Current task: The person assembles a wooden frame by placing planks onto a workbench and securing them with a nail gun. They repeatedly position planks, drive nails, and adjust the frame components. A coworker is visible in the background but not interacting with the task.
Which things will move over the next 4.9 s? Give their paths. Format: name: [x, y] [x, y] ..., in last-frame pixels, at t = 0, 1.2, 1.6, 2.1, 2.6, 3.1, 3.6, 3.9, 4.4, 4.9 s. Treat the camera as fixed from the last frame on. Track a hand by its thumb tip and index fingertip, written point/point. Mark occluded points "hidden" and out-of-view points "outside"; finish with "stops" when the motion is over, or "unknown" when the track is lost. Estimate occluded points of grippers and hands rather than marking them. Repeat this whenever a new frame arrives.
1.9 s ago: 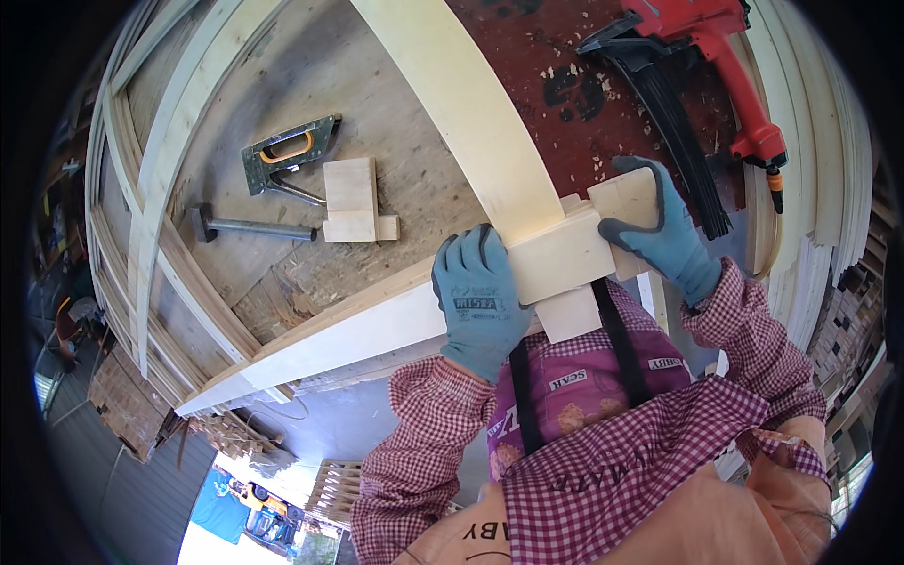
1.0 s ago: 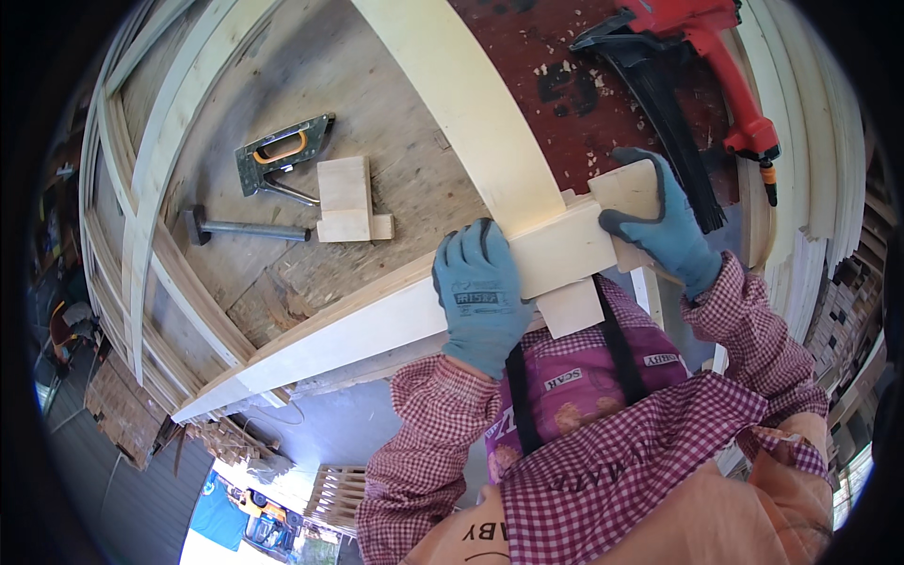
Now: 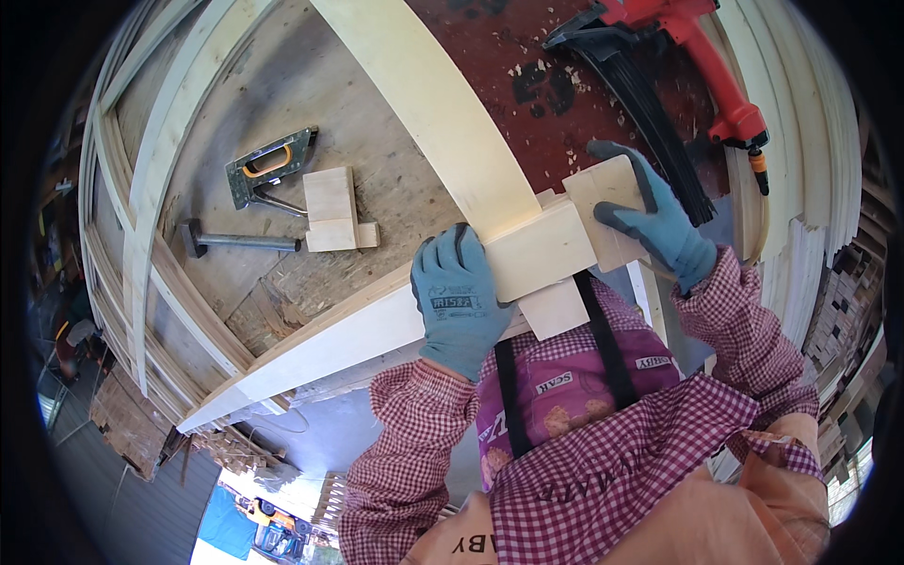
stepped wooden block: [607, 209] [599, 213] [592, 206] [601, 211] [634, 207] [613, 214] [607, 218] [609, 219] [604, 215] [598, 205]
right hand: [601, 213]/[598, 150] [604, 192]/[595, 152] [598, 184]/[590, 149] [611, 188]/[599, 147] [654, 179]/[646, 137] [622, 195]/[611, 148] [613, 195]/[607, 150] [612, 197]/[606, 152] [610, 194]/[604, 148] [608, 175]/[601, 136]

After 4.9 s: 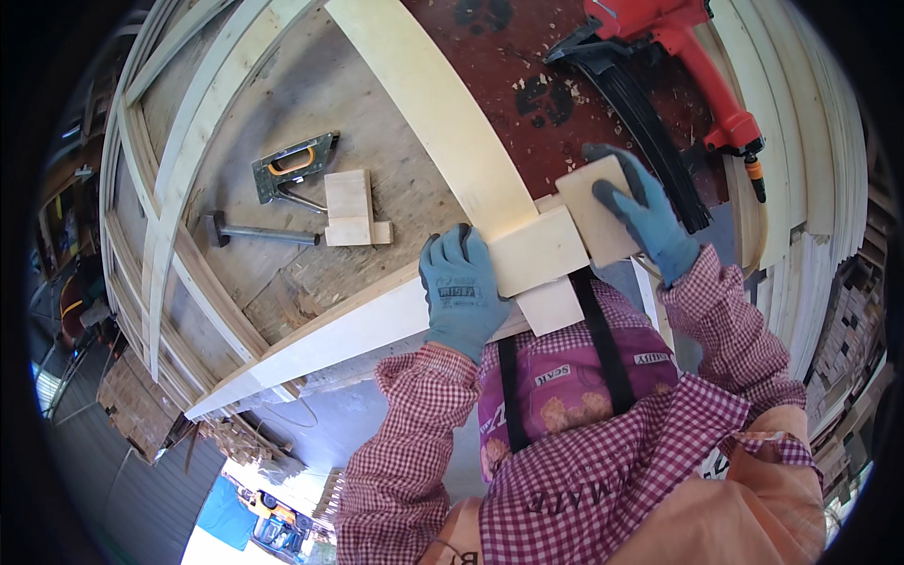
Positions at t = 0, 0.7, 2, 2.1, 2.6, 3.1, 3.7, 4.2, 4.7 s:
stepped wooden block: [597, 210] [581, 145] [587, 230] [588, 233] [589, 238] [590, 239] [588, 238] [598, 214] [588, 231]
right hand: [604, 182]/[599, 144] [694, 82]/[709, 43] [595, 276]/[611, 215] [593, 277]/[610, 218] [596, 281]/[610, 223] [599, 282]/[612, 225] [590, 281]/[607, 225] [613, 258]/[627, 199] [629, 253]/[613, 205]

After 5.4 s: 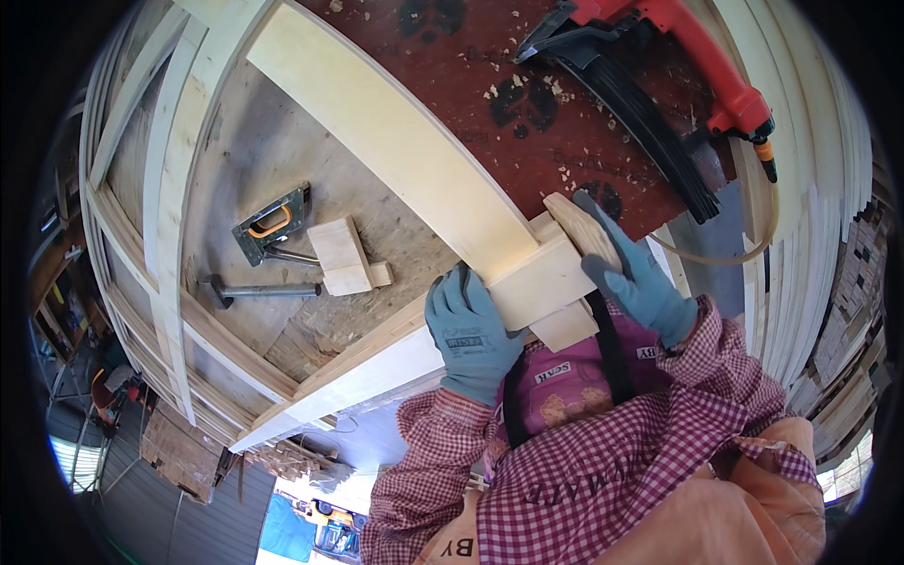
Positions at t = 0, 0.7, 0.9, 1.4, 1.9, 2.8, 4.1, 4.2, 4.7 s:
stepped wooden block: [583, 234] [583, 234] [583, 233] [583, 231] [651, 207] [624, 230] [642, 203] [642, 192] [665, 174]
right hand: [592, 264]/[587, 205] [596, 269]/[592, 209] [595, 267]/[590, 205] [590, 261]/[589, 205] [666, 239]/[661, 194] [647, 226]/[606, 178] [667, 193]/[632, 217] [675, 187]/[623, 213] [660, 199]/[649, 211]

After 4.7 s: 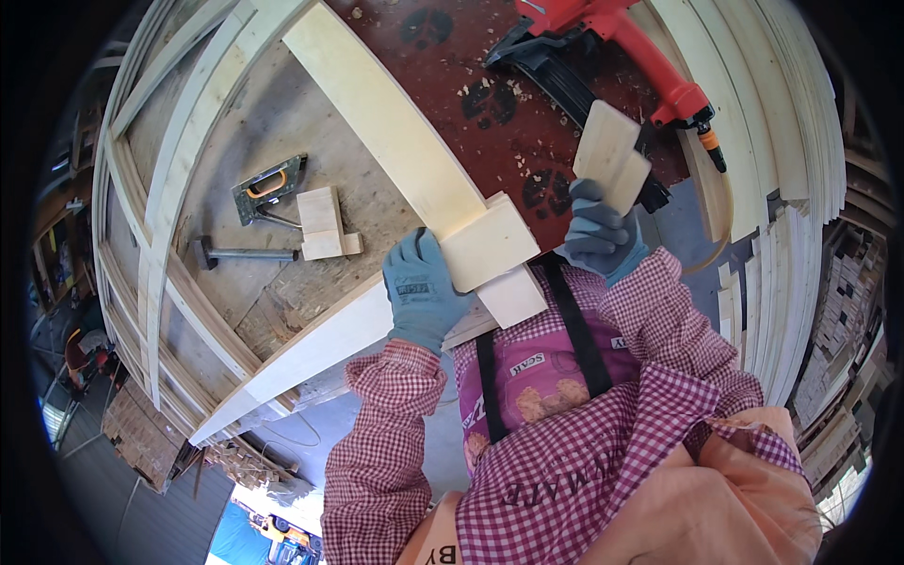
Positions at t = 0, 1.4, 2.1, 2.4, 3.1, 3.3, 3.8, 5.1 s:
stepped wooden block: [610, 157] [511, 136] [561, 202] [558, 203] [555, 203] [552, 203] [549, 201] [557, 206]
right hand: [608, 182]/[595, 187] [520, 169]/[547, 100] [574, 198]/[576, 165] [578, 208]/[580, 162] [573, 213]/[577, 161] [571, 211]/[576, 157] [563, 203]/[569, 161] [570, 212]/[577, 165]

